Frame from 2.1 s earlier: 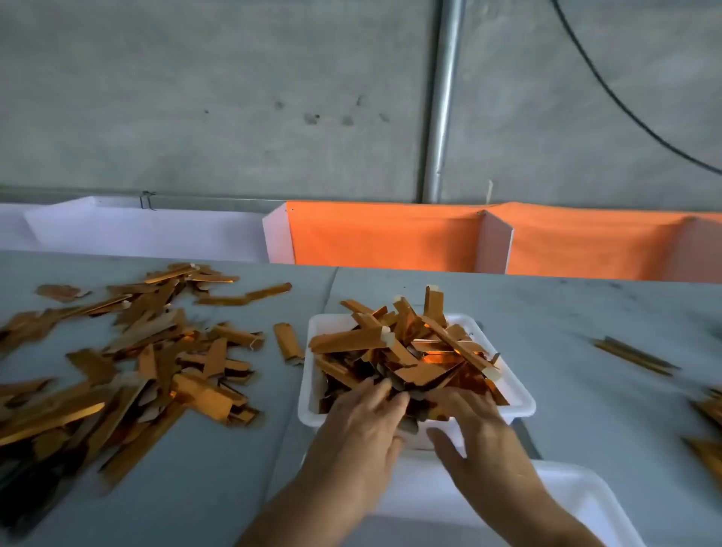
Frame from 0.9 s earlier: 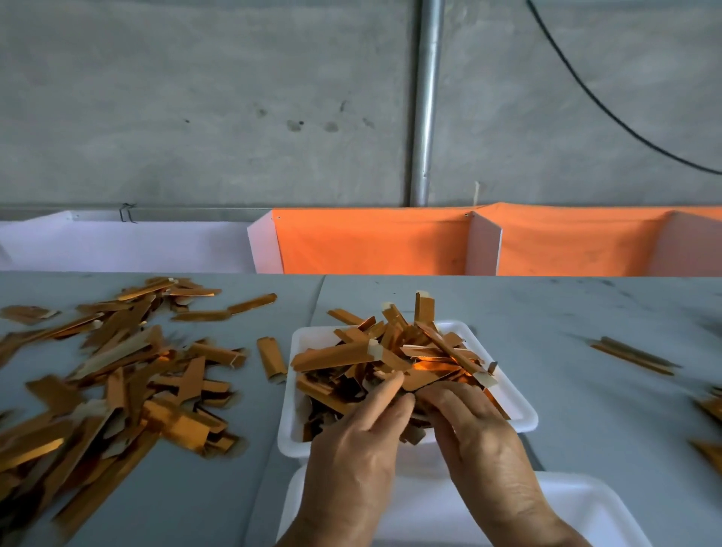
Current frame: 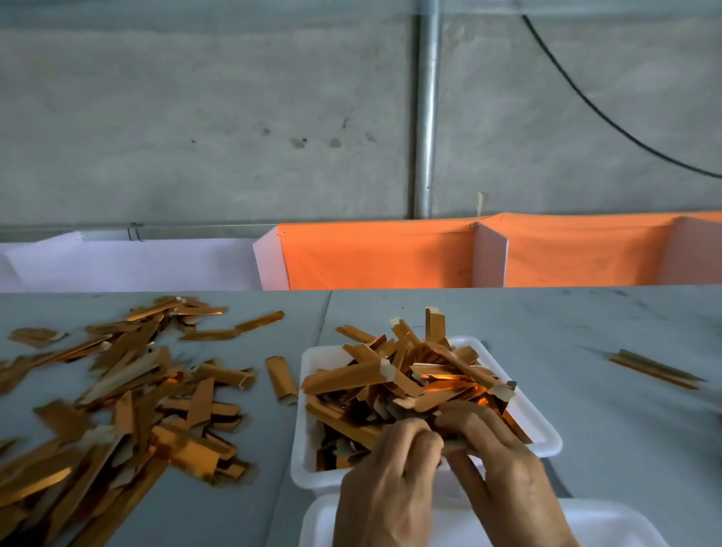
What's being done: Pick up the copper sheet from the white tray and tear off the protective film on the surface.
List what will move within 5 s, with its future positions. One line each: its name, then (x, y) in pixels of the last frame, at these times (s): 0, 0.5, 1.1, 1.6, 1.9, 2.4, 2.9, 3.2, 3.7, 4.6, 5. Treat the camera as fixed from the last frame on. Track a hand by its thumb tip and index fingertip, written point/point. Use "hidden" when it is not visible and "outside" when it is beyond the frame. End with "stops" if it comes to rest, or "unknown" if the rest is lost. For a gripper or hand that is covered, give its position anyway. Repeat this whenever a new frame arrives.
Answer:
copper sheet strip: (449, 444) (469, 373) (434, 382) (470, 406) (470, 417) (478, 424) (487, 426) (482, 436) (474, 442) (476, 437) (471, 451)
left hand: (445, 465)/(449, 453) (437, 437)/(424, 377) (442, 416)/(457, 377) (470, 442)/(436, 376) (464, 487)/(440, 399) (477, 478)/(451, 403) (505, 483)/(480, 416) (519, 465)/(488, 390) (480, 453)/(469, 431) (499, 468)/(485, 397) (493, 473)/(492, 420)
right hand: (439, 441)/(434, 427) (519, 388)/(509, 371) (507, 433)/(471, 374) (494, 427)/(492, 378) (477, 432)/(480, 418) (480, 428)/(487, 417) (491, 439)/(478, 434) (494, 431)/(481, 433) (492, 445)/(474, 442) (505, 429)/(486, 416) (509, 442)/(490, 430)

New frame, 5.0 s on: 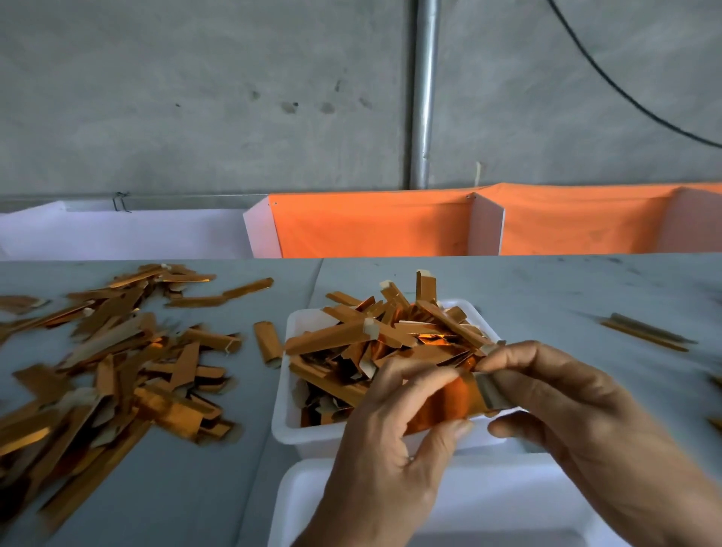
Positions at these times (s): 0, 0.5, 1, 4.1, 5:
copper sheet strip: (453, 400) (464, 415) (454, 405) (464, 353) (465, 416)
left hand: (476, 422)/(478, 370) (491, 438)/(491, 380) (480, 424)/(482, 368) (477, 430)/(457, 332) (457, 402)/(480, 379)
right hand: (494, 389)/(475, 379) (476, 400)/(486, 410) (482, 411)/(492, 406) (463, 431)/(497, 417) (500, 387)/(479, 395)

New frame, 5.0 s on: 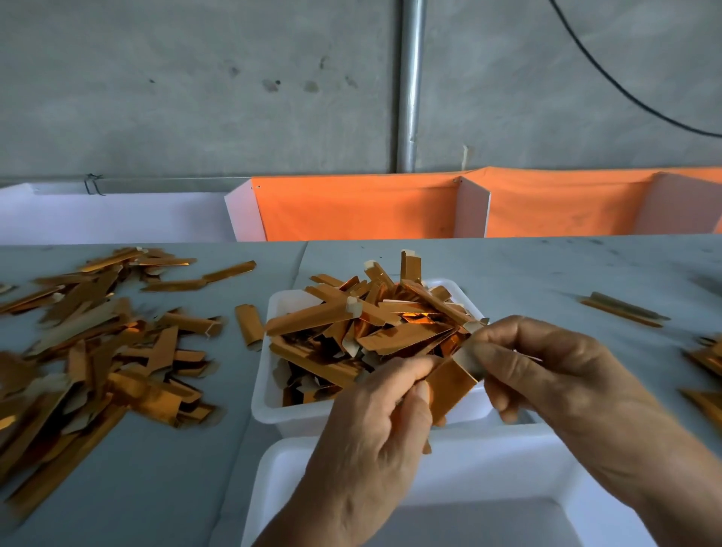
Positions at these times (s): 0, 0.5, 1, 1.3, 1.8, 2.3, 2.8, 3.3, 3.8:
copper sheet strip: (447, 387) (429, 383) (440, 394) (440, 400) (430, 389) (428, 389) (433, 393) (433, 401) (432, 400)
left hand: (439, 373)/(462, 351) (472, 414)/(459, 358) (470, 420)/(477, 364) (476, 430)/(484, 379) (467, 419)/(463, 357) (462, 414)/(465, 361) (470, 419)/(459, 374) (470, 421)/(467, 379) (466, 421)/(462, 380)
right hand: (482, 356)/(461, 365) (488, 379)/(461, 340) (499, 394)/(470, 376) (475, 401)/(482, 394) (467, 393)/(480, 373) (452, 379)/(481, 384) (498, 376)/(465, 374) (473, 398)/(482, 385) (497, 388)/(485, 390)

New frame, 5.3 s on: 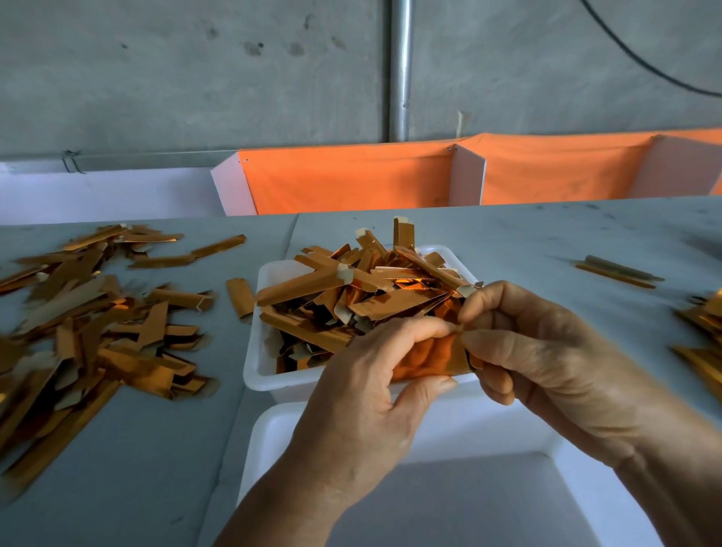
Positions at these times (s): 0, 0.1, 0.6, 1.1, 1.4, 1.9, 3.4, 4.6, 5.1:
left hand: (460, 381)/(466, 331) (460, 379)/(469, 329) (457, 375)/(459, 324) (456, 376)/(469, 319) (460, 373)/(468, 321) (464, 382)/(474, 331) (454, 374)/(463, 322) (449, 378)/(456, 320) (473, 385)/(466, 301)
right hand: (468, 351)/(462, 331) (474, 348)/(465, 325) (468, 346)/(468, 338) (478, 344)/(464, 337) (486, 336)/(464, 336) (466, 357)/(464, 350) (474, 341)/(452, 326) (454, 354)/(461, 349) (466, 346)/(470, 340)

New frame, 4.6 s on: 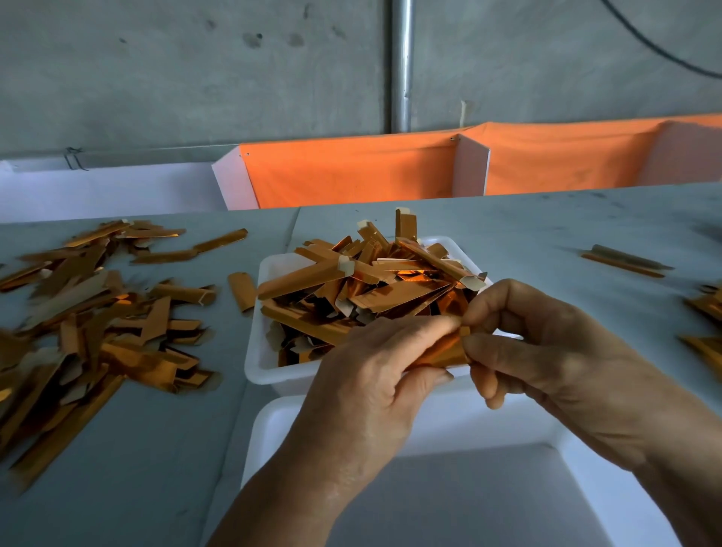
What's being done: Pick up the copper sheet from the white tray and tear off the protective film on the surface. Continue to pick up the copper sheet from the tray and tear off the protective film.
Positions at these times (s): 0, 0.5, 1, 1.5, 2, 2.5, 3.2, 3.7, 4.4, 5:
copper sheet strip: (440, 353) (439, 355) (443, 339) (423, 316) (431, 326) (417, 463) (457, 410) stops
left hand: (452, 370)/(459, 310) (476, 376)/(469, 291) (478, 361)/(441, 279) (381, 309)/(384, 263) (374, 295)/(358, 248) (362, 306)/(364, 275) (360, 393)/(374, 341) (363, 437)/(384, 372) (358, 340)/(364, 311) (397, 316)/(376, 253)
right hand: (457, 345)/(464, 340) (470, 336)/(474, 330) (468, 321)/(472, 312) (477, 313)/(475, 314) (477, 318)/(473, 318) (461, 433)/(464, 432) (390, 325)/(386, 328) (369, 323)/(369, 305) (379, 312)/(380, 301) (411, 265)/(405, 269)

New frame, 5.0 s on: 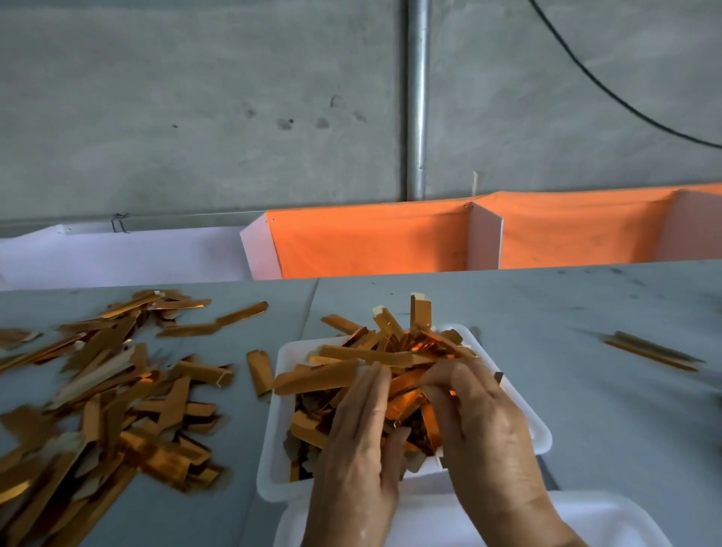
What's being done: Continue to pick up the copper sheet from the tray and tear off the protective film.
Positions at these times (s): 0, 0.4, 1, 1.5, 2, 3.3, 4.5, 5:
copper sheet strip: (407, 382) (420, 396) (447, 397) (464, 429) (459, 417) (442, 386) (411, 399) (422, 406)
left hand: (412, 436)/(392, 367) (396, 400)/(412, 391) (448, 429)/(425, 355) (460, 444)/(471, 411) (463, 451)/(448, 377) (396, 407)/(345, 351) (419, 417)/(411, 374) (433, 417)/(421, 377)
right hand: (426, 383)/(420, 389) (439, 416)/(433, 418) (470, 398)/(468, 410) (495, 402)/(491, 417) (504, 424)/(491, 423) (499, 401)/(496, 407) (483, 433)/(488, 409) (484, 426)/(499, 426)

